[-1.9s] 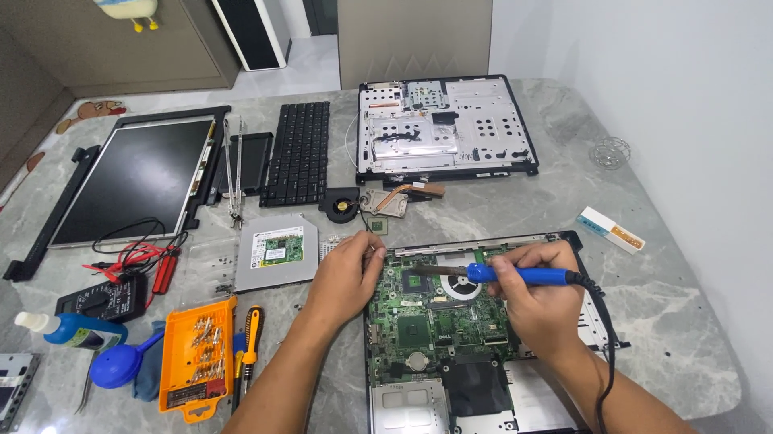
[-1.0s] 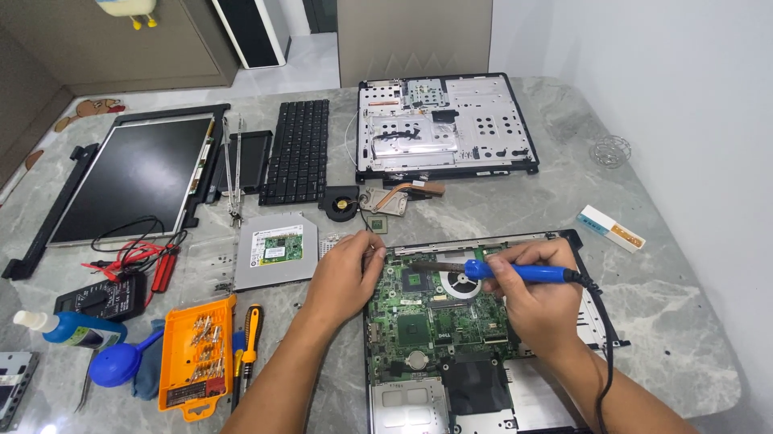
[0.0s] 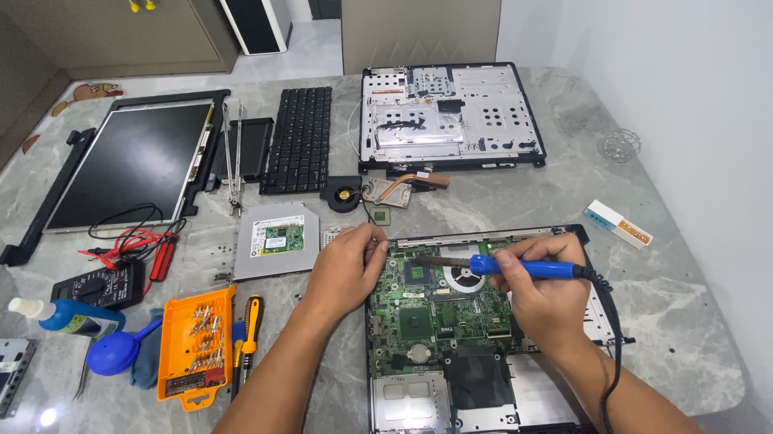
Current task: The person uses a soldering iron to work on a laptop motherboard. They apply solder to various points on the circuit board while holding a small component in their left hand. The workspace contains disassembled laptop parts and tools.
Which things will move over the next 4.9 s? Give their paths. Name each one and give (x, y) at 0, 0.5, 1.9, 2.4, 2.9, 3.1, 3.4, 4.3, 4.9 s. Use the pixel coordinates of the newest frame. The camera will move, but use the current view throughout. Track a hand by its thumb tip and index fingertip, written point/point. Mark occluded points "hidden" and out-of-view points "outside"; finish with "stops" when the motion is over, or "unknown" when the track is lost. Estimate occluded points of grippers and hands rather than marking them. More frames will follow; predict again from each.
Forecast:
blue soldering iron: (500, 266) (502, 267) (570, 364) (573, 417) (621, 403) (684, 399) (639, 360) (580, 369) (541, 355)
laptop base with green motherboard: (488, 338) (488, 338) (488, 338) (489, 337) (513, 329) (507, 327) stops
left hand: (382, 248)/(385, 246) (385, 257)/(390, 252) (336, 232)/(335, 232) (338, 243)/(338, 241) (353, 247)/(353, 248) (361, 254)/(361, 255) (370, 258)/(369, 258) (377, 263)/(377, 264) (369, 257)/(367, 258)
right hand: (502, 248)/(526, 258) (506, 247)/(527, 258) outside/(533, 398) outside outside/(563, 426) outside/(665, 405) (637, 405)/(630, 387) (572, 402)/(566, 387) (553, 388)/(576, 385)

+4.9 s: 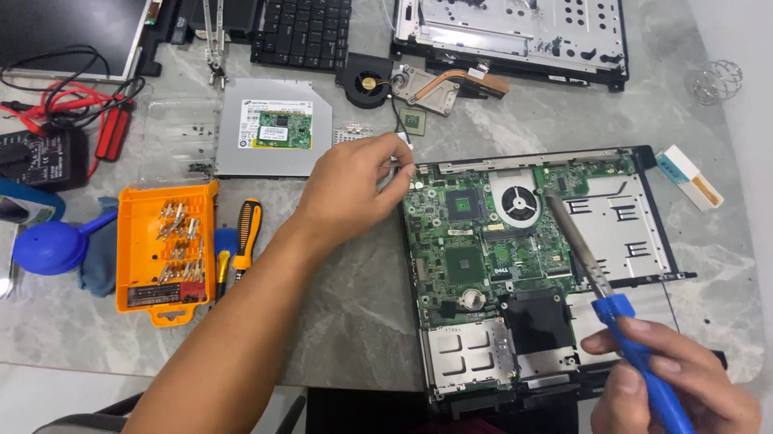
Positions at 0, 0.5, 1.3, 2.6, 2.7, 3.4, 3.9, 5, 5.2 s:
blue soldering iron: (621, 323) (688, 206) (582, 217) (582, 215) (583, 216) (590, 211) stops
laptop base with green motherboard: (543, 272) (543, 272) (550, 268) (564, 275) stops
left hand: (408, 171)/(404, 171) (401, 160)/(398, 162) (428, 173)/(426, 178) (434, 177)/(432, 180) stops
right hand: (631, 362)/(667, 365) (709, 223)/(722, 211) (591, 210)/(631, 213) (581, 204)/(623, 207) (582, 202)/(624, 204) (597, 199)/(634, 203) (590, 199)/(629, 202) (596, 197)/(633, 198) (596, 195)/(633, 196)

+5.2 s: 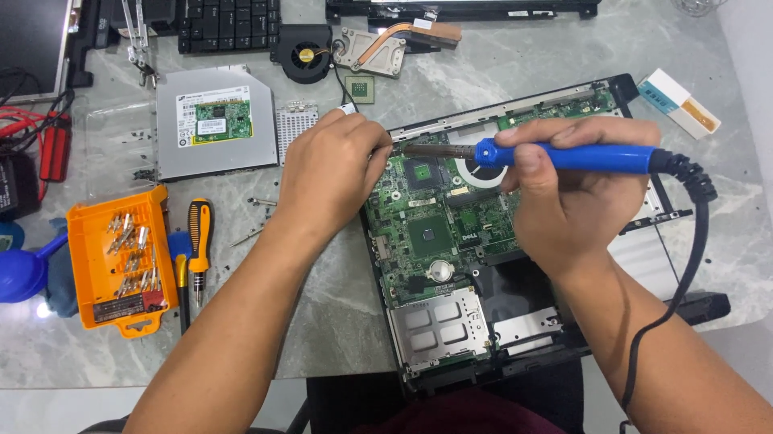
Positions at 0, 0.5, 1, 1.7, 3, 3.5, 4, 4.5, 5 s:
blue soldering iron: (530, 156) (534, 148) (542, 149) (550, 151) (533, 149) (537, 137) stops
left hand: (386, 150)/(383, 147) (385, 148)/(383, 147) (387, 150)/(382, 151) (372, 155)/(364, 160) stops
right hand: (532, 141)/(574, 136) (536, 129)/(578, 125) (551, 130)/(590, 127) (561, 130)/(597, 130) (536, 130)/(578, 127) (546, 115)/(586, 113) (553, 109)/(589, 107) stops

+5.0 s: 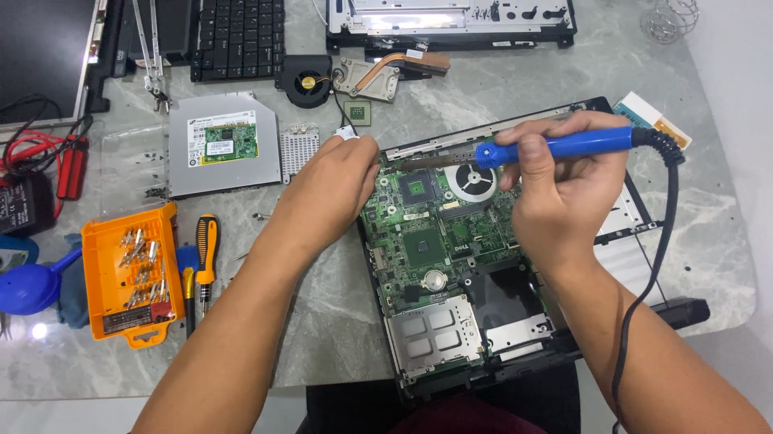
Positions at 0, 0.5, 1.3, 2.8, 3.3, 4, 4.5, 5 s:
blue soldering iron: (519, 151) (519, 148) (516, 151) (519, 151) (520, 152) (516, 156) (563, 150) (517, 160)
right hand: (528, 130)/(562, 129) (528, 130)/(561, 127) (524, 131)/(558, 129) (526, 131)/(561, 130) (528, 133)/(561, 131) (521, 136)/(557, 136) (582, 123)/(609, 131) (513, 134)/(538, 142)

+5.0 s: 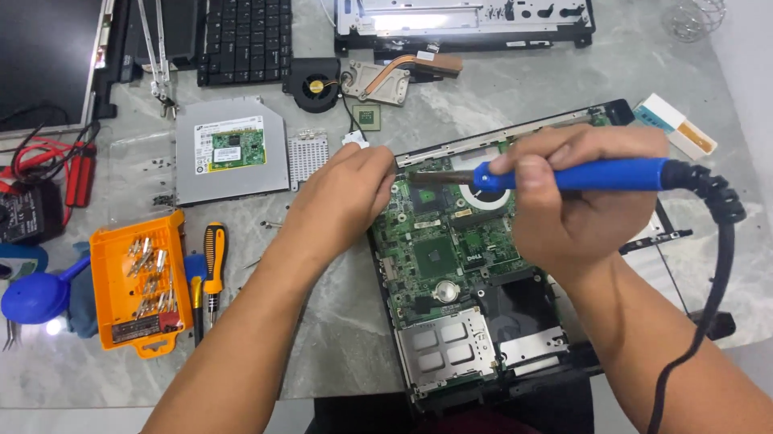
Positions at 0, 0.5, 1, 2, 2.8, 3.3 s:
blue soldering iron: (536, 176) (517, 175) (514, 172) (519, 168) (543, 159) (524, 160)
right hand: (532, 148)/(560, 158) (510, 153)/(544, 156) (508, 148)/(542, 150) (513, 143)/(544, 148) (553, 130)/(583, 138) (526, 137)/(559, 139)

